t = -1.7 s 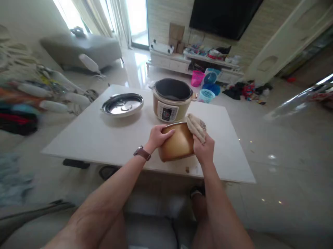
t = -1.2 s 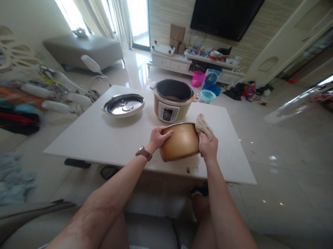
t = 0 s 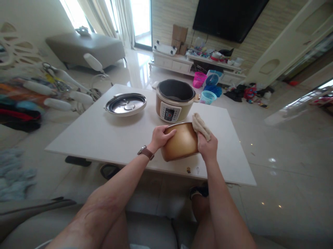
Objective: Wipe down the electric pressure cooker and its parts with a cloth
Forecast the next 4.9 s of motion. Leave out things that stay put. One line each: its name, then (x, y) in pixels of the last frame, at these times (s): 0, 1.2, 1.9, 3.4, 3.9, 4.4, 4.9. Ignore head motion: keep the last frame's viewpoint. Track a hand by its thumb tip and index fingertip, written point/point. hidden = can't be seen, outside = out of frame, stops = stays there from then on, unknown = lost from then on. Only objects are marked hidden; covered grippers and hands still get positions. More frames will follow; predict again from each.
beige patterned cloth: (201, 127) (204, 131) (206, 134) (209, 133) (207, 130) (205, 129) (207, 134)
left hand: (176, 130)/(169, 135) (174, 128)/(167, 135) (172, 129)/(164, 136) (169, 132)/(167, 137) (177, 130)/(171, 136) (175, 131)/(168, 138) (172, 127)/(165, 133)
right hand: (198, 132)/(198, 126) (202, 132)/(200, 129) (204, 133)/(201, 129) (207, 133)/(206, 131) (205, 133)/(204, 128) (202, 132)/(201, 127) (206, 134)/(204, 131)

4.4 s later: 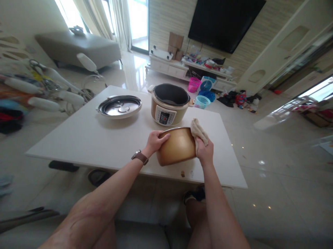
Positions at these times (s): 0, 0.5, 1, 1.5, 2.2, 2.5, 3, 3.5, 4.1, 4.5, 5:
gold inner pot: (177, 147) (176, 145) (174, 149) (177, 145) (168, 142) (170, 142) (174, 142) (171, 137) stops
beige patterned cloth: (199, 133) (201, 138) (186, 135) (202, 138) (181, 136) (173, 136) (201, 135) (173, 140) (196, 151) (199, 149) (196, 133)
left hand: (170, 134)/(162, 141) (167, 130)/(159, 137) (167, 131)/(159, 140) (162, 129)/(155, 140) (154, 125)/(155, 131) unknown
right hand: (196, 136)/(196, 131) (200, 137)/(198, 135) (181, 148)/(179, 138) (203, 137)/(200, 135) (172, 149)/(172, 136) (165, 150)/(166, 135) (199, 137)/(197, 135) (169, 157)/(164, 143) (193, 152)/(193, 148) (196, 151)/(195, 147) (193, 134)/(194, 129)

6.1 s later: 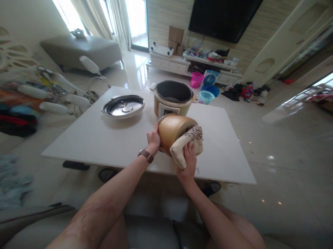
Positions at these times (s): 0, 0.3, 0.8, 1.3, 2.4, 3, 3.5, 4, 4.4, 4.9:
gold inner pot: (175, 133) (179, 137) (180, 134) (180, 136) (178, 137) (175, 142) (177, 144) (174, 147) (172, 145) (170, 147)
beige patterned cloth: (186, 144) (207, 139) (209, 136) (209, 132) (210, 135) (218, 134) (203, 134) (183, 134) (181, 133) (176, 135)
left hand: (157, 121)/(160, 132) (158, 121)/(160, 134) (159, 119)/(156, 133) (164, 123)/(153, 135) (164, 123)/(152, 136) (172, 132)/(156, 141) (170, 126)/(157, 137) (167, 125)/(159, 135) (159, 123)/(158, 130) (157, 135)/(158, 136)
right hand: (180, 159)/(185, 145) (202, 142)/(203, 138) (207, 136)/(206, 135) (209, 135)/(207, 133) (212, 134)/(209, 132) (226, 135)/(222, 131) unknown

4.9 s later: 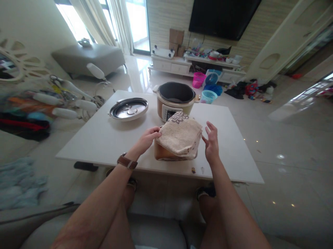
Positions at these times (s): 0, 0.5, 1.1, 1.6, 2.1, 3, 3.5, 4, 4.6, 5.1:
gold inner pot: (174, 147) (173, 144) (176, 148) (179, 145) (180, 144) (183, 144) (186, 147) (184, 141) (186, 144) (187, 143)
beige patterned cloth: (180, 135) (174, 135) (172, 134) (172, 129) (164, 126) (165, 125) (176, 128) (162, 129) (173, 125) (165, 128)
left hand: (161, 135)/(162, 135) (155, 130)/(155, 132) (156, 129)/(156, 123) (178, 146)/(172, 120) (163, 128)/(168, 127) (167, 131)/(170, 126) (175, 138)/(177, 125) (164, 129)/(168, 129) (173, 131)/(174, 127) (167, 128)/(170, 127)
right hand: (205, 133)/(204, 124) (195, 131)/(191, 131) (192, 130)/(193, 139) (194, 129)/(195, 139) (195, 130)/(201, 142) (199, 130)/(203, 142) (198, 130)/(202, 139) (201, 130)/(202, 138) (201, 130)/(206, 141) (204, 130)/(203, 136)

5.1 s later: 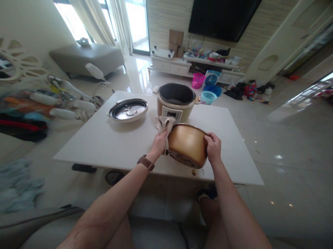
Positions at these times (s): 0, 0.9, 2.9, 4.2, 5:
gold inner pot: (187, 145) (180, 142) (186, 145) stops
right hand: (204, 132)/(204, 138) (199, 133)/(200, 141) (203, 132)/(206, 142) (200, 132)/(201, 139) (204, 132)/(208, 144)

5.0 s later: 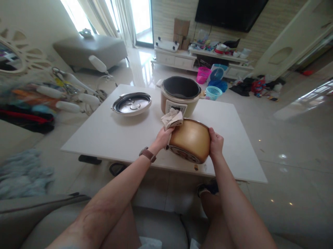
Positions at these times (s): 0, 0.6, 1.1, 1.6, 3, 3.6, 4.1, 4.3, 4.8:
beige patterned cloth: (172, 120) (172, 126) (177, 122) (166, 126) (167, 127) (179, 119) (172, 123) (170, 124) (176, 119)
right hand: (209, 127)/(212, 140) (203, 129)/(207, 135) (204, 129)/(211, 140) (207, 129)/(208, 135) (207, 127)/(211, 138) (208, 128)/(205, 130) (207, 128)/(208, 132) (211, 130)/(208, 129) (208, 126)/(209, 138)

